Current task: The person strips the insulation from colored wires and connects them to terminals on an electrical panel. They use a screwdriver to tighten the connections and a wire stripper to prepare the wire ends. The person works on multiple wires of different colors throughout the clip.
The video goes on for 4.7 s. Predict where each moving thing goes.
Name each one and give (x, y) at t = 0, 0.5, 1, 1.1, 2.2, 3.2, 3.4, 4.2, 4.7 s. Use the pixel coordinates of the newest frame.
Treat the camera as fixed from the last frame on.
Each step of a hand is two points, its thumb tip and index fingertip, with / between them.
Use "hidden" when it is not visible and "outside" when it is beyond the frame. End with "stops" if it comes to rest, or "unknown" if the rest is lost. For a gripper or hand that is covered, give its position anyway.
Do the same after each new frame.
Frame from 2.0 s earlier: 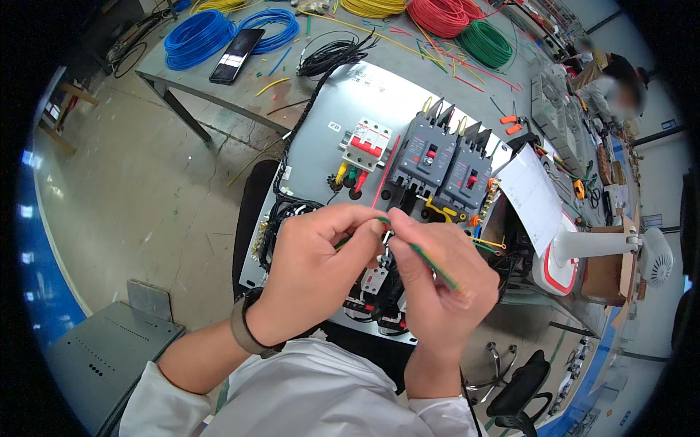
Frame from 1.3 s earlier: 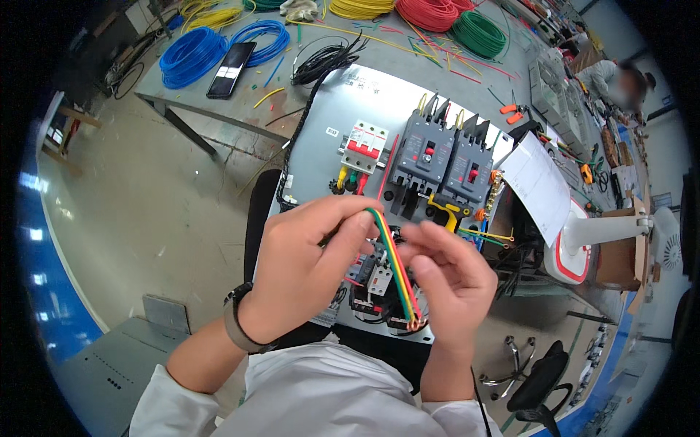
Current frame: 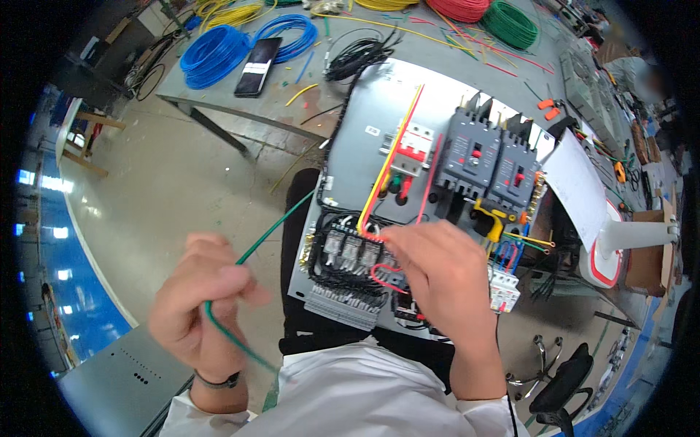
yellow wire with looped end: (377, 184) (370, 198) (368, 196) (369, 196) (459, 233) (379, 267) (373, 273) (417, 236) (432, 253)
bent green wire: (247, 253) (291, 212) (316, 170) (325, 168) (345, 179) (351, 187) stops
left hand: (226, 305)/(238, 274) (280, 263)/(302, 241) (279, 201)/(300, 186) (294, 193)/(312, 180) (335, 208)/(344, 197) (400, 305)/(416, 286) (398, 287)/(407, 280) (429, 261)/(432, 242) (433, 294)/(439, 268)
right hand: (396, 250)/(393, 237) (393, 250)/(385, 241) (398, 251)/(392, 236) (397, 251)/(392, 236) (466, 288)/(475, 272) (403, 313)/(409, 296) (394, 328)/(395, 310) (391, 354)/(394, 345) (424, 368)/(443, 348)

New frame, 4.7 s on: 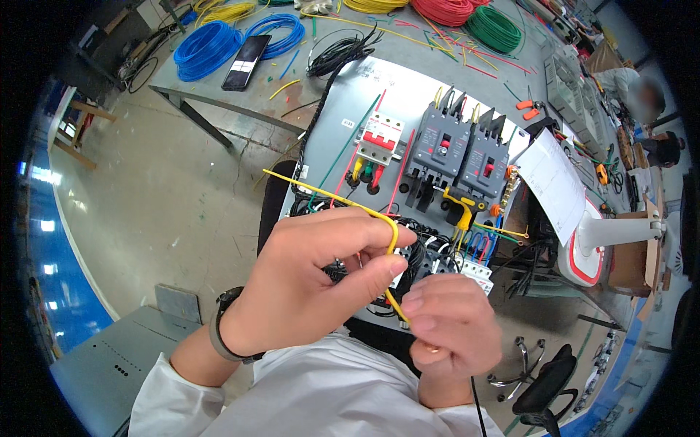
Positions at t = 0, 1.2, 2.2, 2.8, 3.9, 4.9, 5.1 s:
yellow wire with looped end: (392, 225) (398, 237) (399, 242) (450, 307) (386, 281) (409, 273) (411, 272)
left hand: (394, 267)/(400, 242) (397, 285)/(404, 270) (402, 288)/(404, 276) (452, 388)/(448, 367) (387, 361)/(380, 337) (399, 345)/(389, 326) (403, 341)/(395, 321)
right hand: (385, 342)/(403, 321) (415, 305)/(425, 290) (445, 271)/(438, 256) (470, 401)/(480, 352) (474, 205)/(473, 202) (464, 190)/(463, 189) (463, 190)/(463, 188)

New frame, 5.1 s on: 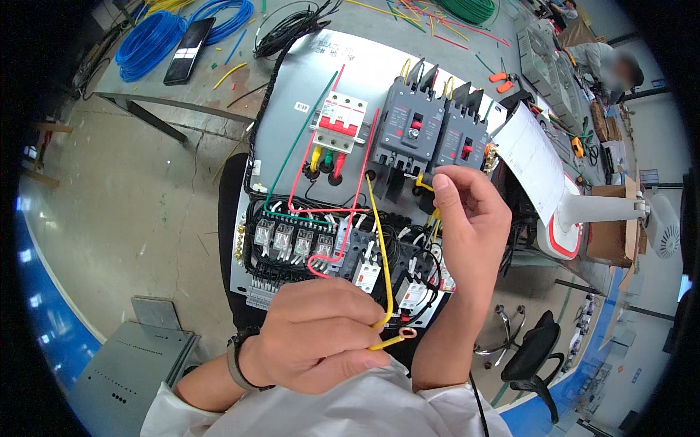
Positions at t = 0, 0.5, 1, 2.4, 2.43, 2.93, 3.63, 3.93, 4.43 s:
yellow wire with looped end: (388, 284) (405, 293) (372, 221) (388, 197) (388, 196) (385, 194) (378, 175) (381, 171) hidden
yellow and black T-handle hex key: (425, 184) (425, 184) (425, 184) (425, 184) (425, 184) (425, 184) (425, 184) (442, 190) (438, 192)
small silver terminal bolt: (413, 132) (413, 132) (413, 132) hidden hidden (388, 183) (380, 165) (386, 163) hidden
left hand: (387, 361)/(376, 341) (397, 368)/(389, 352) (376, 256)/(361, 263) (388, 205)/(381, 203) (388, 205)/(380, 204) (383, 204)/(375, 213) (375, 186)/(372, 189) (375, 181)/(368, 181) (378, 178)/(368, 184)
right hand: (439, 177)/(438, 174) (439, 173)/(438, 171) (423, 147)/(427, 133) (395, 186)/(395, 173) (396, 185)/(395, 173) (394, 184)/(384, 174) (444, 178)/(440, 167) (452, 200)/(453, 196) (436, 210)/(455, 201)

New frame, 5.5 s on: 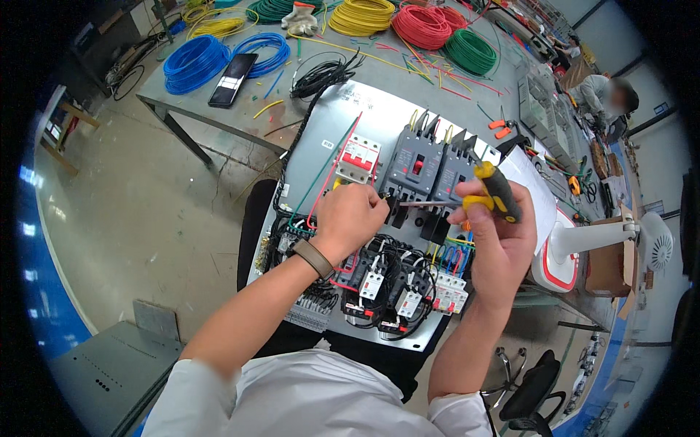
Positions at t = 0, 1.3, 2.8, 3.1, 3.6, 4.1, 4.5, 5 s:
yellow and black T-handle hex key: (487, 200) (423, 180) (424, 187) (437, 184) (441, 190) (426, 174) (416, 190) (439, 189)
right hand: (468, 207)/(484, 184) (410, 190)/(419, 175) (391, 191)/(404, 184) (396, 195)/(396, 189) (398, 194)/(402, 190) (398, 195)/(400, 184) stops

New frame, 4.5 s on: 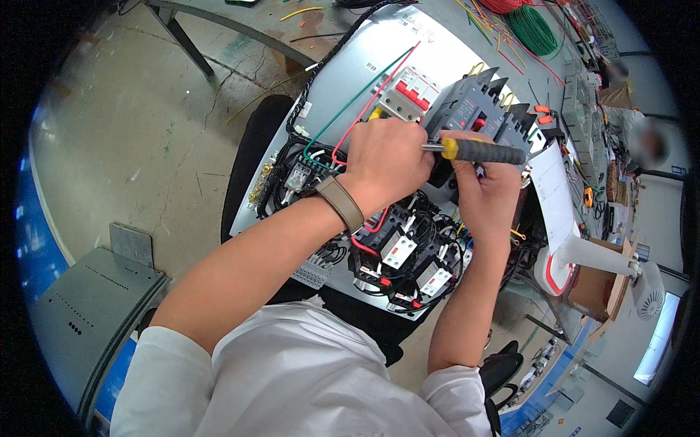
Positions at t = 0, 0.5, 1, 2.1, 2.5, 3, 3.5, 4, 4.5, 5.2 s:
yellow and black T-handle hex key: (472, 151) (500, 160) (488, 141) (500, 148) (493, 199) (481, 199) (458, 206) (436, 214) (436, 205) (437, 195)
left hand: (429, 150)/(411, 153) (425, 152)/(409, 154) (424, 156)/(409, 155) (419, 159)/(412, 157) (419, 161)/(410, 157) (421, 162)/(408, 162) (413, 160)/(402, 162) (420, 171)/(413, 171) (405, 168)/(395, 164) (423, 175)/(411, 171)
right hand: (450, 149)/(452, 141) (450, 147)/(452, 139) (449, 158)/(466, 128) (492, 152)/(502, 142) (519, 191)/(505, 161) (508, 192)/(505, 166) (474, 203)/(475, 194) (456, 201)/(459, 192) (440, 218)/(454, 196) (426, 224)/(418, 220)

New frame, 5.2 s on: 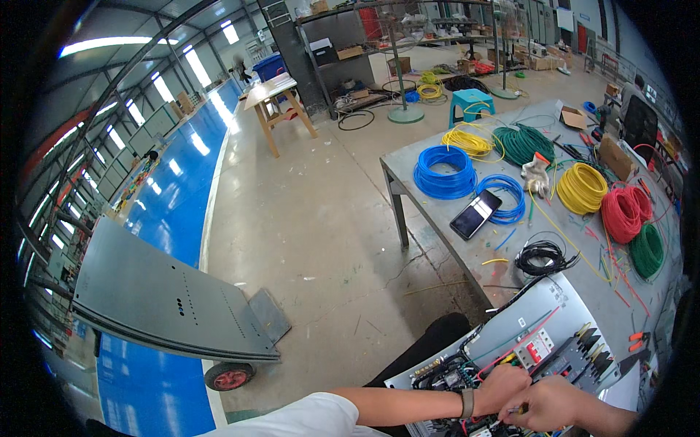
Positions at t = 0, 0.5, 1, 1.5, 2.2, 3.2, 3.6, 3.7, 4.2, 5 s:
yellow and black T-handle hex key: (518, 409) (527, 396) (539, 385) (530, 384) (567, 398) (560, 397) (557, 397) (556, 397) (528, 397) (534, 401)
left hand: (521, 394)/(516, 390) (523, 400)/(523, 390) (518, 386)/(515, 385) (513, 386)/(517, 381) (512, 379)/(522, 369) (522, 390)/(533, 385) (529, 390)/(539, 388) (531, 389)/(539, 385) (529, 384)/(533, 379) (529, 384)/(531, 378)
right hand: (504, 423)/(502, 420) (506, 407)/(511, 399) (535, 396)/(542, 390) (541, 392)/(546, 389) (557, 400)/(565, 395) (536, 392)/(537, 389) (528, 410)/(556, 386) (540, 410)/(571, 384) (530, 394)/(542, 386) (532, 393)/(540, 384)

